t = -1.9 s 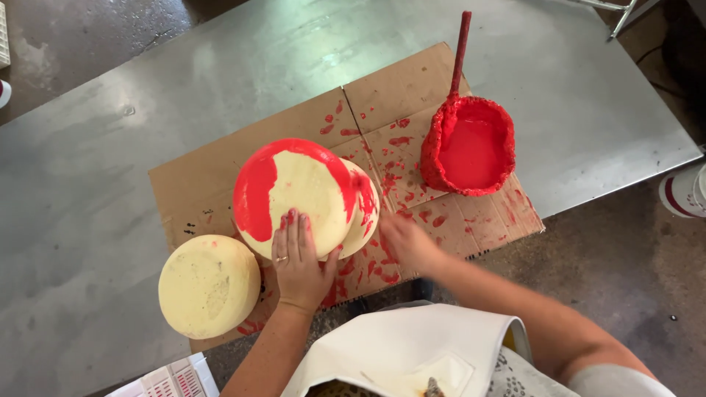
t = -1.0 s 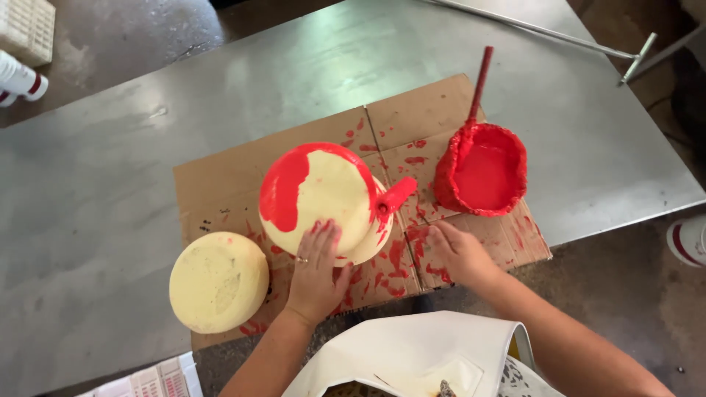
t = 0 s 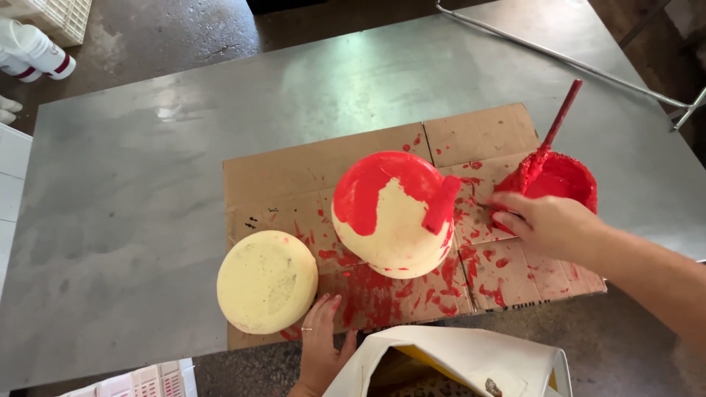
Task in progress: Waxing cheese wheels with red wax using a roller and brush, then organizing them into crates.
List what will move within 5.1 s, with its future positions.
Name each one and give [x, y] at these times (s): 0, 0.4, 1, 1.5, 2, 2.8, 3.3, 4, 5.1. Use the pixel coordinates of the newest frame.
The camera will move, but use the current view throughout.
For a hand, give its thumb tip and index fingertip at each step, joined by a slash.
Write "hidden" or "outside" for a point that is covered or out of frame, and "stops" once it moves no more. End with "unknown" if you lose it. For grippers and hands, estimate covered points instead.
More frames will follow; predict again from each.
small red wax roller: [442, 204] [370, 145] [450, 222] [377, 202] [335, 213] [390, 205] [385, 158] [411, 212] [453, 188]
left hand: [353, 328]/[341, 298] [345, 323]/[337, 294] [333, 318]/[329, 289] [330, 323]/[327, 292] [316, 328]/[311, 298] [292, 307]/[276, 281] [296, 307]/[281, 279] [336, 286]/[322, 259] [345, 297]/[328, 271]
right hand: [498, 215]/[493, 202] [417, 166]/[403, 156] [499, 251]/[488, 234] [458, 243]/[413, 208] [413, 251]/[371, 218] [449, 235]/[426, 211] [456, 194]/[418, 162] [488, 259]/[448, 222] [506, 215]/[494, 206]

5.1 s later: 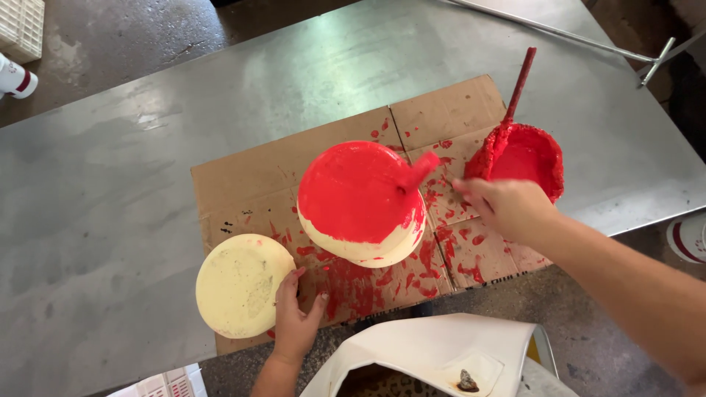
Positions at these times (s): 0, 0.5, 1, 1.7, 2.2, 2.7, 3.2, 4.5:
small red wax roller: [418, 173] [398, 180] [413, 192] [381, 169] [427, 231] [449, 192] [436, 192] [416, 186]
left hand: [322, 294]/[304, 270] [329, 291]/[313, 268] [322, 295]/[307, 272] [326, 281]/[315, 258] [306, 251]/[312, 241] [334, 238]/[337, 236] [371, 251]/[376, 249] [370, 253]/[376, 254]
right hand: [471, 195]/[460, 187] [477, 223]/[438, 180] [500, 220]/[455, 193] [461, 200]/[417, 166] [483, 259]/[471, 241] [476, 235]/[464, 229] [463, 232]/[454, 225] [487, 215]/[461, 196]

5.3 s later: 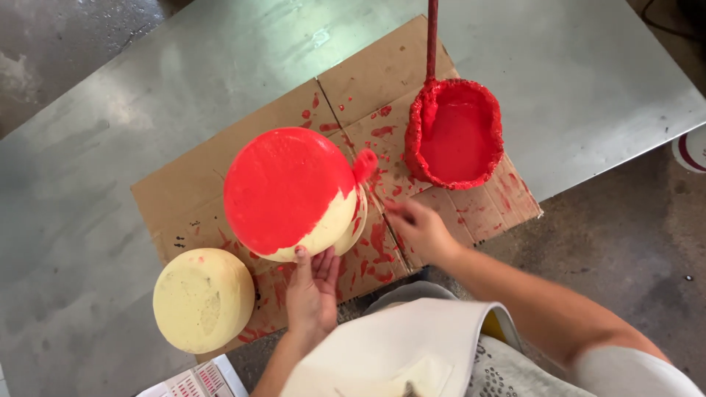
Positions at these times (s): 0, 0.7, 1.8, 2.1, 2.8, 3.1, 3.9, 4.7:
small red wax roller: [365, 167] [369, 204] [351, 153] [350, 170] [361, 176] [360, 172] [369, 187] [355, 199]
cheese wheel with red wax coating: [290, 194] [291, 194] [291, 194] [291, 194] [291, 194] [291, 194] [292, 199] [286, 208]
left hand: [300, 251]/[314, 245] [344, 276]/[347, 273] [280, 309]/[294, 299] [278, 306]/[293, 298] [252, 290]/[265, 283] [199, 234]/[232, 231] [194, 165]/[249, 166] [195, 257]/[237, 236]
right hand: [390, 217]/[386, 209] [413, 241]/[407, 225] [388, 194]/[396, 203] [390, 211]/[397, 211] [379, 220]/[385, 237] [381, 212]/[383, 224] [388, 233]/[385, 248] [398, 225]/[402, 219]

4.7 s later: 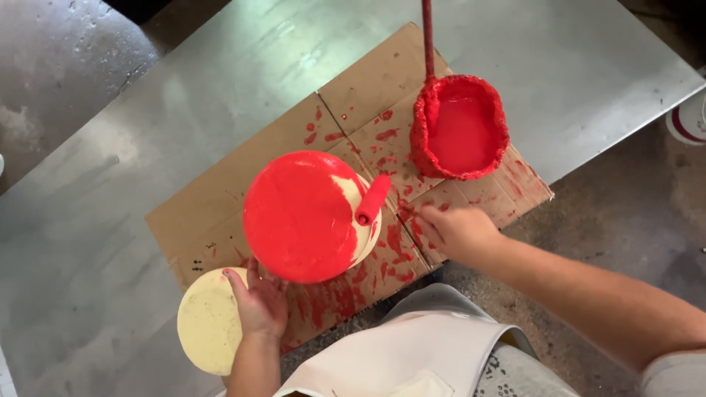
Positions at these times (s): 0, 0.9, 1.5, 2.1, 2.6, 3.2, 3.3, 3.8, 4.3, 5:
small red wax roller: [373, 200] [359, 183] [374, 209] [376, 219] [377, 192] [411, 215] [412, 225] [420, 231] [337, 296] [384, 233]
left hand: [223, 273]/[260, 249] [245, 320]/[277, 295] [247, 306]/[280, 288] [255, 306]/[288, 291] [256, 302]/[288, 283] [283, 333]/[307, 314] [288, 341]/[310, 323] [302, 395]/[316, 375] outside outside/[309, 387]
right hand: [418, 221]/[420, 215] [402, 205]/[414, 203] [410, 237]/[421, 242] [407, 248]/[418, 255] [398, 231]/[410, 242] [459, 244]/[452, 242] [458, 247]/[451, 245] [455, 281]/[451, 283] [373, 325]/[380, 345] [426, 260]/[438, 281]

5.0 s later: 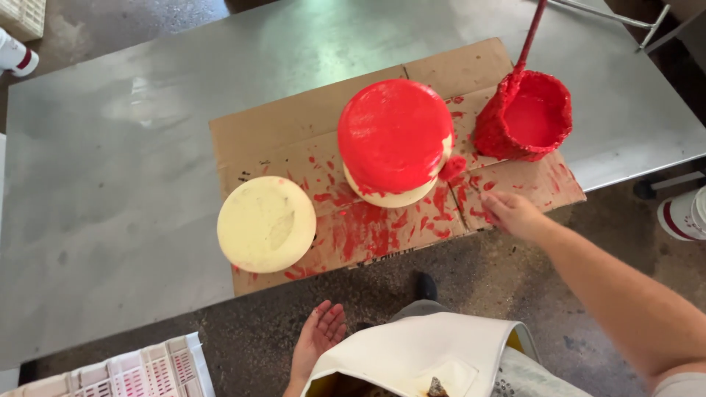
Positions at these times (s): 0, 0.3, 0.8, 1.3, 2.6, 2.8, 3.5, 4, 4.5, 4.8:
small red wax roller: [453, 169] [462, 130] [446, 175] [435, 180] [446, 182] [480, 141] [457, 152] [443, 183] [456, 125] [449, 177]
left hand: [316, 311]/[329, 303] [332, 298]/[344, 290] [332, 291]/[343, 286] [331, 290]/[344, 285] [338, 289]/[349, 287] [340, 291]/[349, 288] [354, 288]/[354, 285] [359, 284]/[362, 280] [368, 284]/[369, 279] [365, 295]/[365, 290]
right hand: [484, 199]/[490, 221] [481, 170]/[476, 193] [466, 211]/[457, 230] [446, 221]/[441, 227] [460, 221]/[454, 233] [490, 182]/[477, 184] [479, 182]/[482, 201] [478, 199]/[463, 209] [480, 153]/[475, 160] [482, 195]/[501, 212]

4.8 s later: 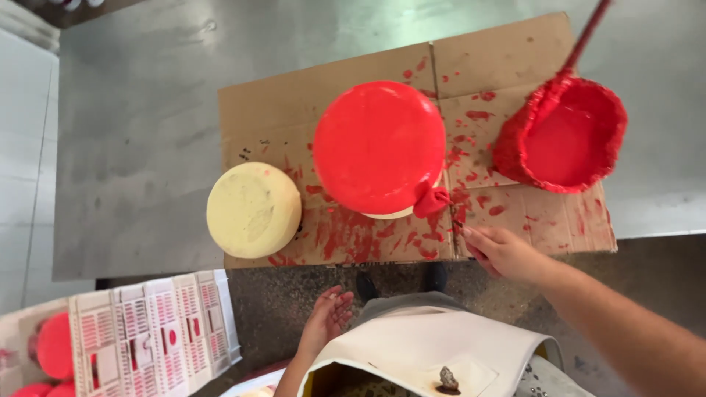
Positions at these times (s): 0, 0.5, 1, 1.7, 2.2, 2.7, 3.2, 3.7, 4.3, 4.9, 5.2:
small red wax roller: [432, 202] [338, 202] [374, 217] [374, 189] [409, 167] [358, 228] [313, 152] [435, 210] [388, 70] [360, 132] [426, 122]
left hand: [333, 298]/[337, 290] [305, 294]/[313, 286] [282, 281]/[294, 275] [269, 281]/[277, 271] [248, 222]/[231, 200] [233, 217]/[227, 201] [239, 220]/[232, 200] [251, 222]/[239, 200] [267, 221]/[246, 197] [273, 222]/[249, 197] [276, 224]/[251, 197]
right hand: [466, 230]/[482, 256] [365, 236]/[371, 257] [405, 254]/[399, 280] [411, 206]/[420, 234] [447, 206]/[441, 195] [364, 298]/[359, 284] [317, 204]/[320, 213] [436, 263]/[431, 275] [422, 74]/[444, 74] [424, 136]/[423, 120] [485, 134]/[486, 116]

